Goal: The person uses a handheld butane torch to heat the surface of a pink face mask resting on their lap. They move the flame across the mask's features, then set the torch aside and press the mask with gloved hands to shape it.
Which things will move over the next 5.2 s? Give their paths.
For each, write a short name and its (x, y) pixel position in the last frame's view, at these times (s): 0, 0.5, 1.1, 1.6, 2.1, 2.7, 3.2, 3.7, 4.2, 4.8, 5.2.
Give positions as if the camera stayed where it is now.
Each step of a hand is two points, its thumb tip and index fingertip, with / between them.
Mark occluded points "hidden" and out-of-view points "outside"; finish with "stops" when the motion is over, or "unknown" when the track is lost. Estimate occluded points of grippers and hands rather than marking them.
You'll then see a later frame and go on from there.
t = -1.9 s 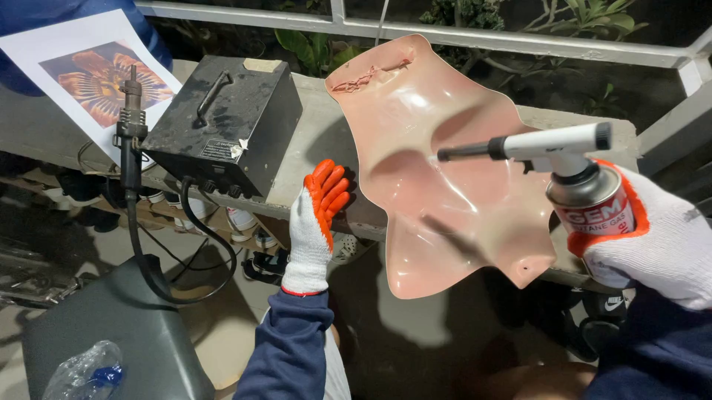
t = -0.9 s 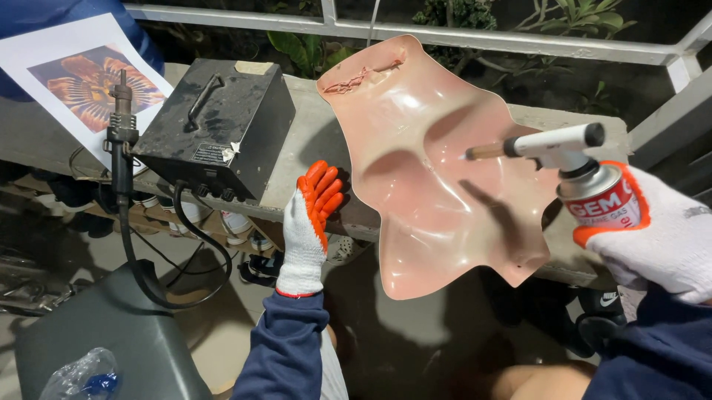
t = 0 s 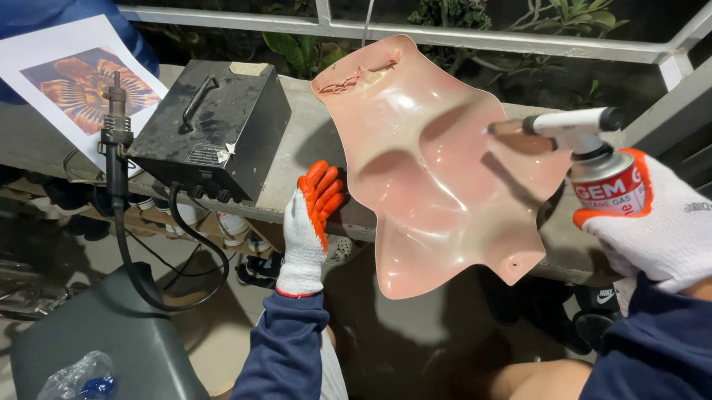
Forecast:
butane torch with red gas canister: (596, 160) (573, 184) (626, 146) (562, 192) (573, 178) (570, 192) (580, 183) (600, 170) (601, 168) (599, 171) (625, 174)
right hand: (576, 219)/(592, 190) (588, 260)/(552, 192) (584, 207)/(611, 160) (580, 259)/(537, 191) (568, 244)/(555, 175) (582, 255)/(548, 190) (580, 249)/(561, 181) (586, 228)/(592, 180) (584, 225)/(592, 175) (583, 228)/(587, 182) (604, 234)/(617, 174)

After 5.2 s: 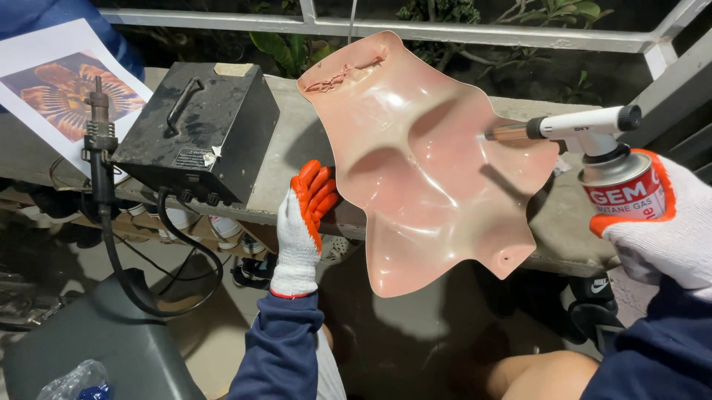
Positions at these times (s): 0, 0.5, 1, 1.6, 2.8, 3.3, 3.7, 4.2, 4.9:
butane torch with red gas canister: (611, 164) (611, 171) (593, 160) (548, 170) (542, 157) (504, 165) (528, 151) (527, 148) (553, 139)
right hand: (592, 225)/(604, 165) (590, 238)/(600, 169) (568, 225)/(580, 170) (543, 242)/(544, 155) (531, 221)/(528, 155) (503, 225)/(502, 159) (515, 214)/(523, 152) (508, 209)/(522, 144) (527, 197)/(554, 144)

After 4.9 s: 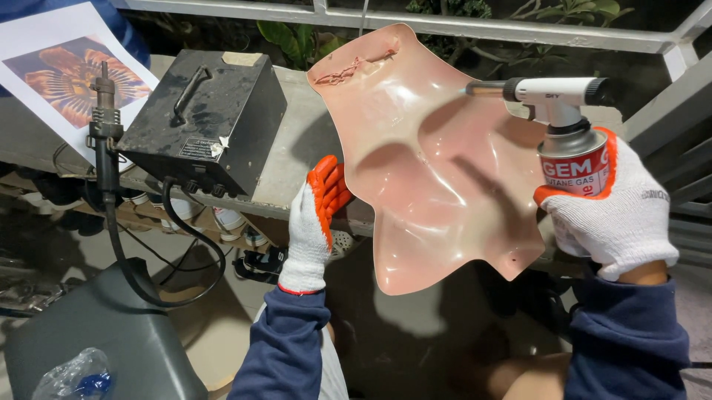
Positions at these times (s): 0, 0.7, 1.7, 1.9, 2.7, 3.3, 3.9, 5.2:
butane torch with red gas canister: (570, 139) (514, 158) (523, 152) (528, 144) (558, 134) (560, 141) (529, 131) (564, 107)
left hand: (308, 175)/(330, 158) (308, 174)/(328, 158) (294, 176)/(312, 158) (295, 178)/(311, 159) (294, 177)/(313, 159) (296, 176)/(315, 161) (300, 173)/(318, 158) (302, 168)/(319, 154)
right hand: (541, 198)/(571, 144) (515, 228)/(509, 163) (512, 214)/(522, 152) (509, 205)/(530, 133) (541, 201)/(554, 151) (548, 204)/(558, 165) (523, 194)/(524, 148) (534, 167)/(565, 119)

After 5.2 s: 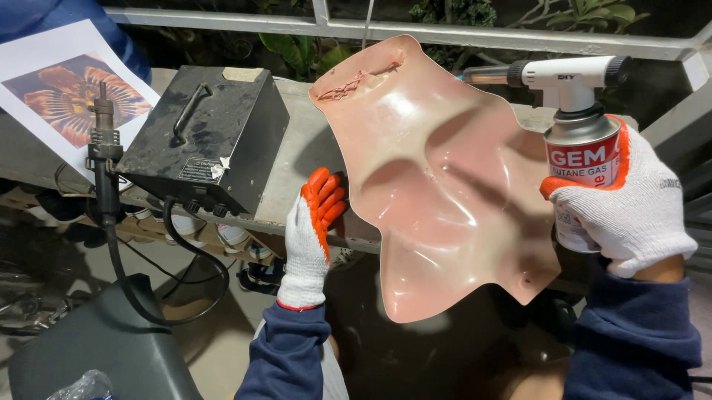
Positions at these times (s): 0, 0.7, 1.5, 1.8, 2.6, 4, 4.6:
butane torch with red gas canister: (580, 126) (611, 138) (553, 151) (543, 157) (601, 135) (592, 134) (517, 157)
left hand: (304, 188)/(322, 171) (311, 187)/(327, 170) (305, 186)/(323, 169) (306, 186)/(323, 169) (310, 186)/(326, 169) (324, 176)/(316, 146) (337, 164)/(329, 135)
right hand: (548, 189)/(581, 138) (580, 202)/(600, 151) (538, 216)/(551, 143) (536, 226)/(538, 164) (568, 192)/(592, 141) (567, 199)/(595, 135) (514, 222)/(515, 148)

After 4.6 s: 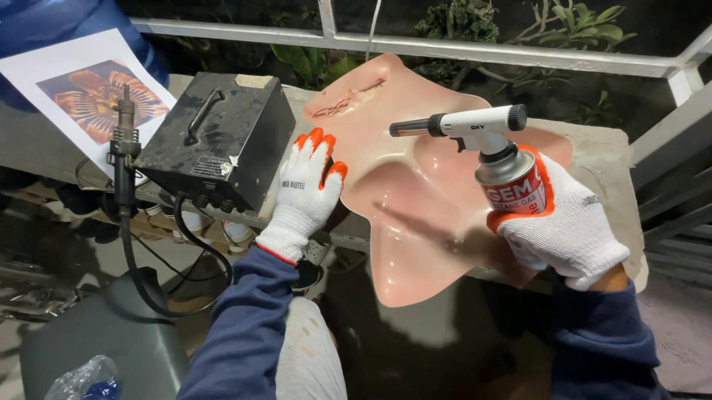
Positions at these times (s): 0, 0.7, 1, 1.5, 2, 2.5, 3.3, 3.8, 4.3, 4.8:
butane torch with red gas canister: (503, 164) (544, 159) (508, 174) (528, 184) (543, 235) (560, 261) (544, 278) (508, 263) (626, 282) (611, 304)
pink plastic torso-shaped mask shell: (425, 178) (419, 173) (423, 173) (429, 172) (422, 205) (421, 202) stops
left hand: (339, 168)/(332, 141) (339, 167)/(317, 151) (335, 209)/(332, 192) (371, 217)/(379, 201) (326, 225)/(328, 230) (326, 225)/(325, 227) (323, 224)/(325, 226) (325, 223)/(325, 227) (329, 211)/(317, 220) (325, 226)/(326, 210)
right hand: (499, 225)/(502, 157) (535, 220)/(531, 166) (519, 240)/(506, 161) (518, 247)/(522, 182) (535, 298)/(537, 224) (544, 320)/(553, 248) (527, 333)/(556, 258) (487, 319)/(516, 238) (574, 326)/(644, 273) (579, 356)/(619, 312)

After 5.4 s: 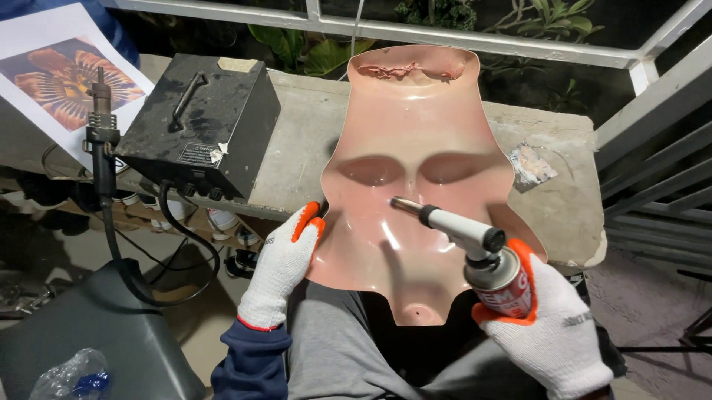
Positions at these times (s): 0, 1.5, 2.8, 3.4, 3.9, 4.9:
butane torch with red gas canister: (489, 268) (531, 286) (546, 275) (555, 283) (574, 271) (522, 265)
left hand: (316, 225)/(317, 206) (315, 232)/(315, 212) (313, 231)/(315, 212) (310, 233)/(310, 214) (316, 242)/(317, 223) (311, 242)/(319, 227)
right hand: (480, 312)/(495, 241) (528, 343)/(524, 279) (528, 321)/(545, 250) (543, 341)/(556, 259) (553, 324)/(568, 274) (518, 319)/(531, 276)

